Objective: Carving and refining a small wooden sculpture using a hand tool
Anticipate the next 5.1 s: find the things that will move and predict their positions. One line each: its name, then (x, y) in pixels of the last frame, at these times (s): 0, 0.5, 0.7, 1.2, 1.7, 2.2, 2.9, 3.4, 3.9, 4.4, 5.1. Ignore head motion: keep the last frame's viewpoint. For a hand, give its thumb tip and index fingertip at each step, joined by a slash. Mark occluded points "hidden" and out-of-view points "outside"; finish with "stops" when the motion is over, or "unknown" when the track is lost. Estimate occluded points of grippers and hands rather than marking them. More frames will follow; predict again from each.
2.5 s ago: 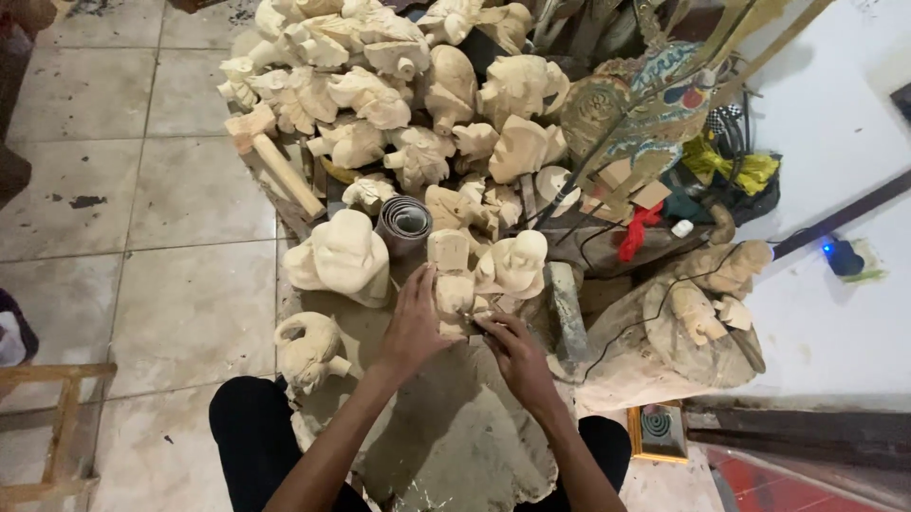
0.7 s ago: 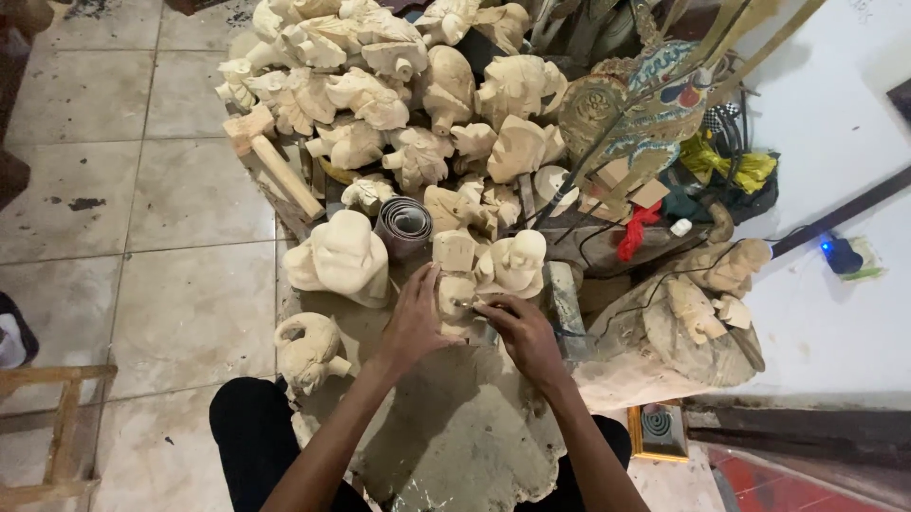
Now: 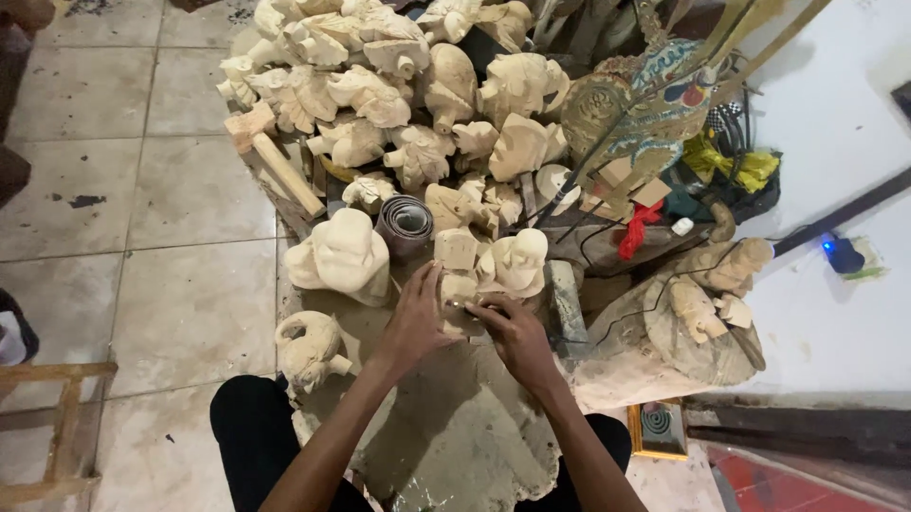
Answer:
corded black rotary carving tool: (483, 313) (492, 306) (502, 306) (517, 303) (501, 312) (507, 302) (503, 318) (500, 321) (503, 313) (501, 318) (500, 307)
left hand: (462, 343)/(441, 262) (466, 347)/(440, 264) (465, 347)/(440, 267) (469, 353)/(442, 272) (462, 326)/(434, 268) (460, 324)/(430, 266) (460, 310)/(433, 247) (472, 286)/(431, 233) (454, 261)/(437, 233) (457, 264)/(441, 236) (440, 260)/(422, 232)
right hand: (483, 319)/(466, 308) (495, 312)/(485, 295) (504, 309)/(495, 291) (516, 302)/(509, 279) (499, 315)/(493, 293) (509, 303)/(504, 279) (506, 314)/(496, 296) (507, 323)/(494, 306) (504, 317)/(499, 297) (497, 320)/(491, 299) (496, 309)/(490, 287)

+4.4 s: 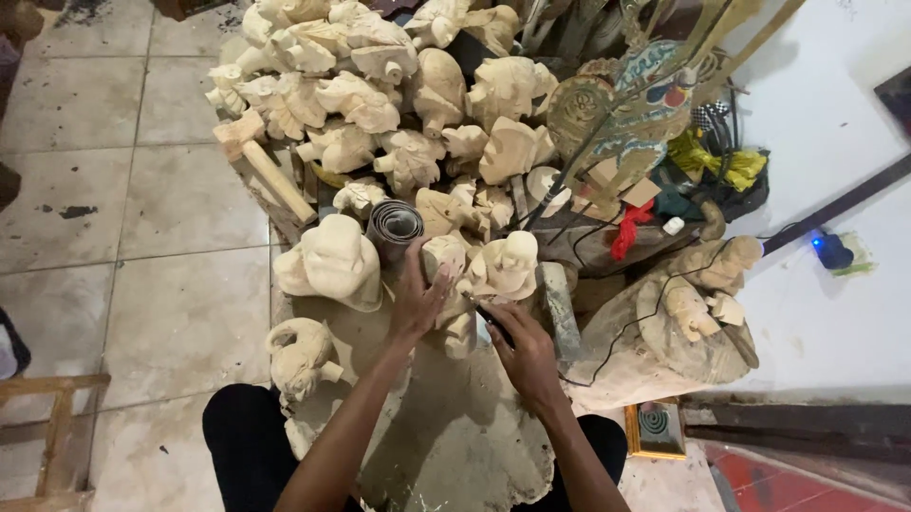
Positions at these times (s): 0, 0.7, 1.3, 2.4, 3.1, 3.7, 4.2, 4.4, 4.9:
left hand: (447, 268)/(430, 239) (429, 264)/(411, 236) (437, 266)/(418, 236) stops

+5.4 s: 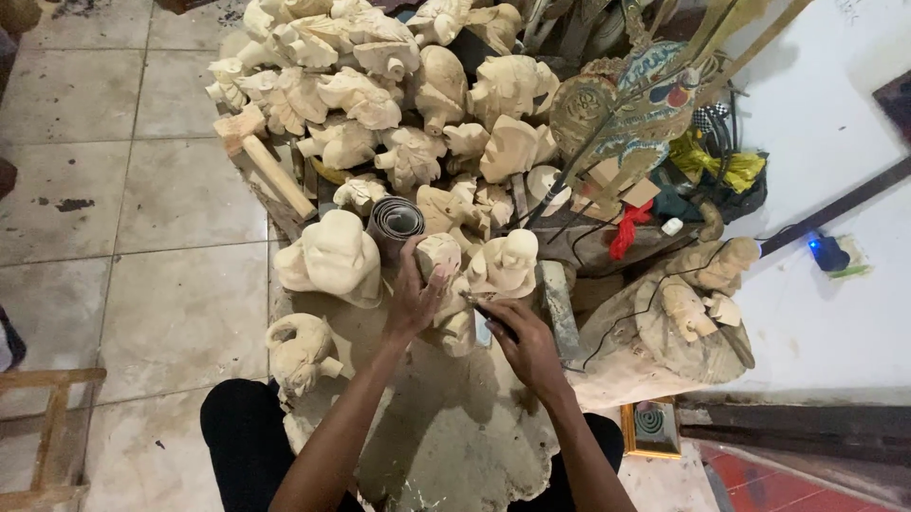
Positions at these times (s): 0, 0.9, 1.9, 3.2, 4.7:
left hand: (439, 264)/(424, 233) (448, 273)/(434, 242) (448, 280)/(439, 247) (432, 274)/(424, 241) (427, 269)/(422, 237)

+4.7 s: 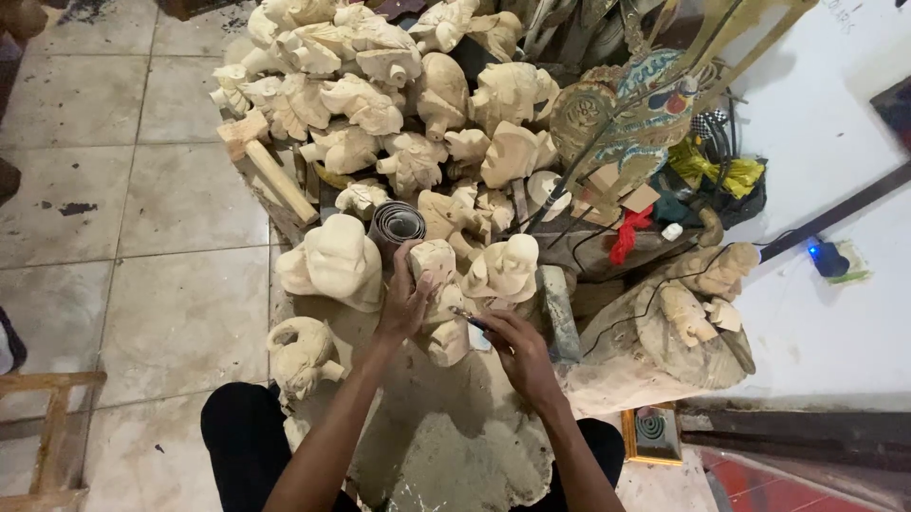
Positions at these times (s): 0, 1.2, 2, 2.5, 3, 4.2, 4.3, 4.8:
corded black rotary carving tool: (484, 327) (485, 324) (487, 325) (488, 324) (485, 324) (490, 317) (492, 312) (492, 309)
left hand: (428, 273)/(423, 241) (429, 272)/(422, 239) (430, 271)/(424, 238) (432, 273)/(424, 240) (432, 275)/(426, 242) (443, 268)/(438, 237) (444, 268)/(440, 236) (448, 263)/(445, 233)

